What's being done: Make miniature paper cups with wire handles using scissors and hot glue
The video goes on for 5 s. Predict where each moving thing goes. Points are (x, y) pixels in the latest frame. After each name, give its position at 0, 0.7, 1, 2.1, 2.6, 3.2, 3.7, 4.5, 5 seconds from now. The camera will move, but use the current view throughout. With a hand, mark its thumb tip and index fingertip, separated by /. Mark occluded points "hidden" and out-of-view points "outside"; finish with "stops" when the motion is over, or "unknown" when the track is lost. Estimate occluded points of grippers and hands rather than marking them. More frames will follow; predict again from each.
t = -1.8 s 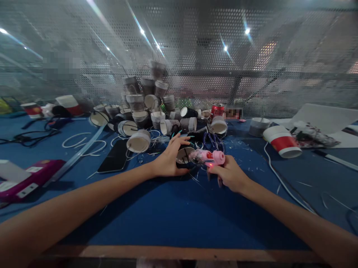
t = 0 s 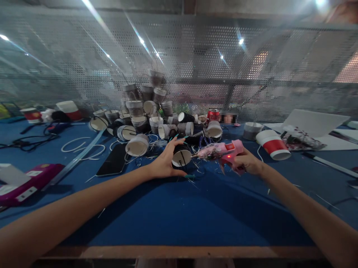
pink hot glue gun: (226, 151) (228, 152) (232, 156) stops
black miniature cup with wire handle: (181, 156) (182, 157) (184, 157) (183, 158) (183, 158) (181, 152) (179, 148) (181, 151) (181, 155)
left hand: (186, 177)/(185, 143) (182, 177)/(189, 146) (182, 177)/(189, 144) (182, 180)/(189, 145) (182, 179)/(189, 144) (181, 167)/(184, 141) (179, 157)/(180, 138) (179, 163)/(180, 133) (136, 120)/(135, 122)
right hand: (234, 164)/(226, 158) (237, 153)/(243, 147) (221, 155)/(223, 148) (188, 164)/(192, 174) (188, 167)/(195, 177) (205, 155)/(203, 158) (196, 163)/(193, 144) (198, 165)/(195, 146) (235, 166)/(244, 153)

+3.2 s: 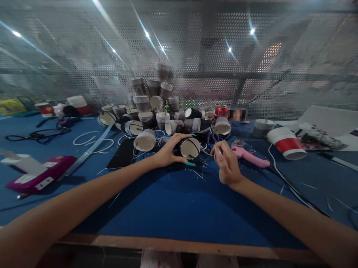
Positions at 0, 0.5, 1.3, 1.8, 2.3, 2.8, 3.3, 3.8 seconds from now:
pink hot glue gun: (243, 153) (243, 153) (243, 153) (240, 153) (249, 133) (246, 121) (225, 128) (226, 131)
long translucent glue stick: (91, 150) (91, 150) (91, 150) (91, 150) (91, 150) (91, 150) (94, 143) (65, 136)
gray miniature cup with wire handle: (145, 141) (145, 141) (145, 141) (145, 141) (157, 145) (145, 142) stops
left hand: (190, 163)/(193, 136) (188, 152)/(188, 134) (186, 159)/(188, 128) (144, 114)/(144, 116) (158, 127)/(164, 135) (143, 125)/(145, 132) (101, 138)/(97, 137) (116, 119)/(128, 127)
right hand: (215, 152)/(212, 154) (206, 159)/(202, 140) (206, 161)/(203, 142) (244, 163)/(254, 151) (246, 140)/(251, 142) (234, 129)/(230, 130) (214, 136)/(215, 144) (223, 137)/(224, 140)

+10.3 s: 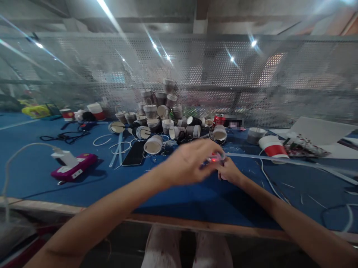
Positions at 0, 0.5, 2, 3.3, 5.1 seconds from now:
pink hot glue gun: (216, 159) (213, 155) (228, 147) (227, 142) (236, 141)
black miniature cup with wire handle: (190, 151) (191, 150) (188, 141) (191, 143) (160, 119)
long translucent glue stick: (285, 161) (287, 175) (292, 172) (270, 193) (276, 182)
left hand: (219, 167)/(225, 158) (187, 153)/(199, 143) (188, 153)/(191, 135) (188, 153)/(193, 136) (156, 126)/(159, 115)
right hand: (209, 161)/(210, 167) (208, 159)/(209, 168) (222, 150)/(214, 152) (226, 147)/(230, 149) (230, 144)/(229, 148)

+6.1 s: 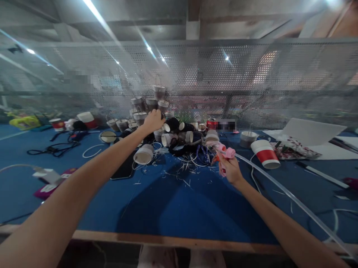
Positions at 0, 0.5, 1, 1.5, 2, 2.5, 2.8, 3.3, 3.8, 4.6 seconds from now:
pink hot glue gun: (221, 155) (218, 157) (219, 157) (220, 156) (219, 159) (208, 161) (206, 162) stops
long translucent glue stick: (275, 183) (282, 176) (284, 176) (283, 176) (284, 181) (271, 176) (267, 170) (266, 170) (262, 174) (262, 173)
gray miniature cup with wire handle: (144, 155) (144, 155) (144, 155) (165, 153) (171, 150) (180, 156) (182, 157) stops
left hand: (166, 119)/(161, 114) (146, 181)/(151, 172) (127, 153)/(132, 143) (149, 156)/(165, 145) (175, 159)/(175, 141) (182, 162)/(183, 146) (183, 163)/(185, 148) stops

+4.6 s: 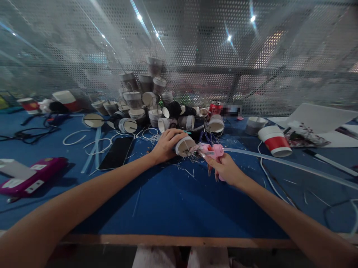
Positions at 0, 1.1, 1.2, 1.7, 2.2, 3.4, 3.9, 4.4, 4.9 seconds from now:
pink hot glue gun: (212, 150) (211, 151) (212, 151) (215, 150) (214, 150) (239, 137) (242, 136) (253, 134) (226, 145)
long translucent glue stick: (288, 163) (286, 166) (287, 167) (291, 171) (291, 156) (307, 177) (307, 178) (312, 178) (300, 160)
gray miniature cup with wire handle: (185, 145) (185, 145) (185, 145) (185, 145) (185, 144) (178, 131) (135, 98) (149, 101) (162, 135)
left hand: (183, 149)/(187, 134) (184, 150)/(187, 134) (184, 150)/(187, 134) (184, 150)/(187, 134) (183, 149)/(186, 133) (178, 142)/(176, 121) (147, 104)/(124, 93) (152, 103)/(143, 96) (161, 141)/(160, 126)
right hand: (203, 157)/(203, 163) (203, 157)/(203, 166) (204, 157)/(203, 163) (204, 158)/(207, 165) (205, 157)/(209, 169) (232, 139)/(225, 138) (237, 137)/(230, 136) (245, 131)/(236, 137) (220, 146)/(212, 148)

